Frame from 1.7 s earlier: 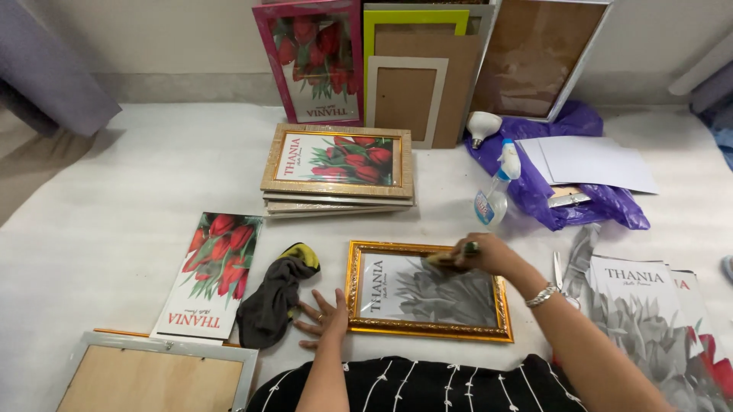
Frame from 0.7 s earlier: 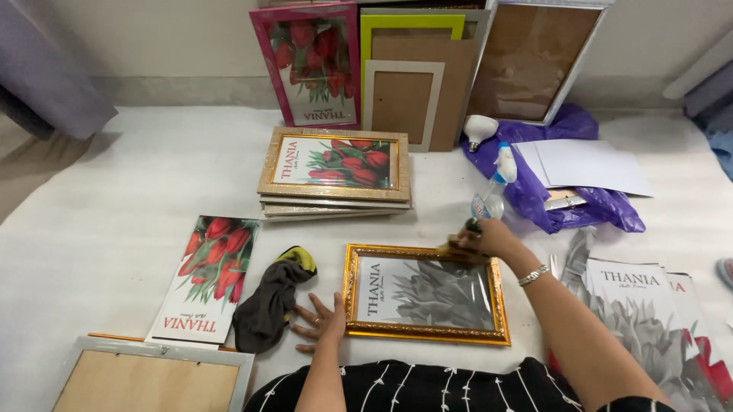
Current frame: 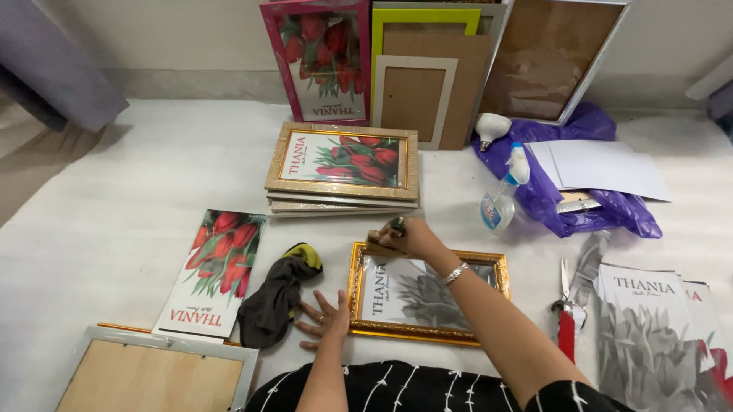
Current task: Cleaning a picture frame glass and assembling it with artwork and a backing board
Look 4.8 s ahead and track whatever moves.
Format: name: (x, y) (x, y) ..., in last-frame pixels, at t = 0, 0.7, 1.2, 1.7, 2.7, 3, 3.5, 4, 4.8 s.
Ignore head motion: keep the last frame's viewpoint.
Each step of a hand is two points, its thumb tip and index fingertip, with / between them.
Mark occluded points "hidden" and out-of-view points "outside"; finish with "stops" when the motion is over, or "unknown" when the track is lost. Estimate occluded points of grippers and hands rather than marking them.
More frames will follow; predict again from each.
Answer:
wide paintbrush with green-tipped wooden handle: (386, 239) (546, 310) (546, 258) (544, 257) (435, 321) (399, 331) (369, 324) (359, 287) (472, 259)
left hand: (342, 292)/(315, 294) (342, 295)/(314, 297) (342, 294)/(314, 296) (341, 294)/(314, 297) (309, 293)/(309, 299) (275, 290)/(299, 288) (258, 289)/(281, 282) stops
right hand: (385, 244)/(385, 236) (544, 295)/(552, 302) (546, 259)/(542, 253) (537, 259)/(538, 251) (423, 314)/(431, 322) (392, 331)/(398, 321) (368, 308)/(370, 309) (353, 276)/(359, 276) (476, 248)/(481, 252)

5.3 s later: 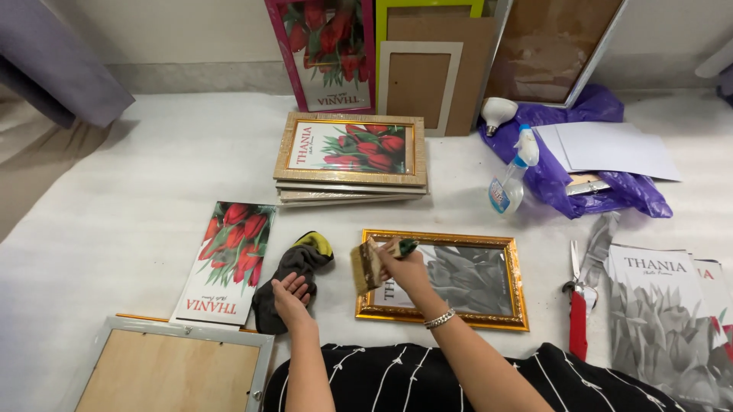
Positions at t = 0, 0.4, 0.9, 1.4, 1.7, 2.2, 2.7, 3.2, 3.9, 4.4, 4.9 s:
wide paintbrush with green-tipped wooden handle: (378, 260) (528, 253) (399, 279) (449, 284) (399, 298) (540, 281) (557, 260) (547, 272) stops
clear spray bottle with white and blue nozzle: (511, 180) (511, 180) (511, 180) (511, 180) (511, 180) (511, 180) (511, 180) (511, 180) (539, 197) (547, 294) (475, 302)
left hand: (272, 279)/(294, 273) (275, 278)/(296, 273) (274, 278)/(296, 273) (277, 279)/(299, 274) (274, 280)/(297, 274) (283, 275)/(304, 272) (317, 290)/(318, 283) (346, 289)/(318, 280) (349, 287)/(322, 279) stops
right hand: (382, 249)/(385, 250) (510, 256)/(521, 251) (407, 269)/(410, 268) (444, 276)/(448, 278) (398, 294)/(404, 290) (539, 274)/(543, 272) (549, 271)/(547, 261) (542, 270)/(537, 265) (548, 175)/(560, 170) (518, 290)/(533, 296) (443, 286)/(444, 280)

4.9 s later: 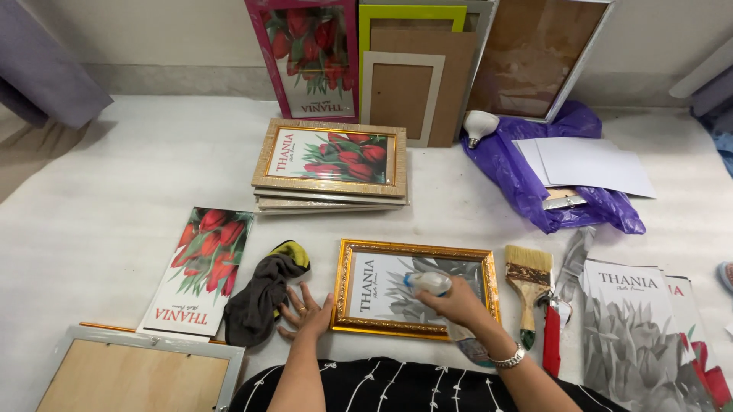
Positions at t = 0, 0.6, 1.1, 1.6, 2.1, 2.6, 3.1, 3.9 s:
clear spray bottle with white and blue nozzle: (452, 315) (487, 190) (479, 186) stops
dark gray and yellow cloth: (263, 294) (263, 294) (263, 294) (263, 294) (259, 270) (412, 288) (421, 344) (473, 323)
left hand: (330, 295)/(302, 285) (330, 296)/(302, 287) (328, 294)/(301, 284) (330, 294)/(304, 287) (330, 295)/(301, 286) (347, 288)/(335, 277) (410, 328)/(424, 326) (329, 318)/(301, 313)
right hand: (420, 298)/(422, 292) (485, 177)/(506, 164) (484, 183)/(519, 160) (294, 266)/(277, 256) (284, 250)/(281, 244) (427, 263)/(420, 265) (415, 343)/(416, 305) (468, 314)/(471, 289)

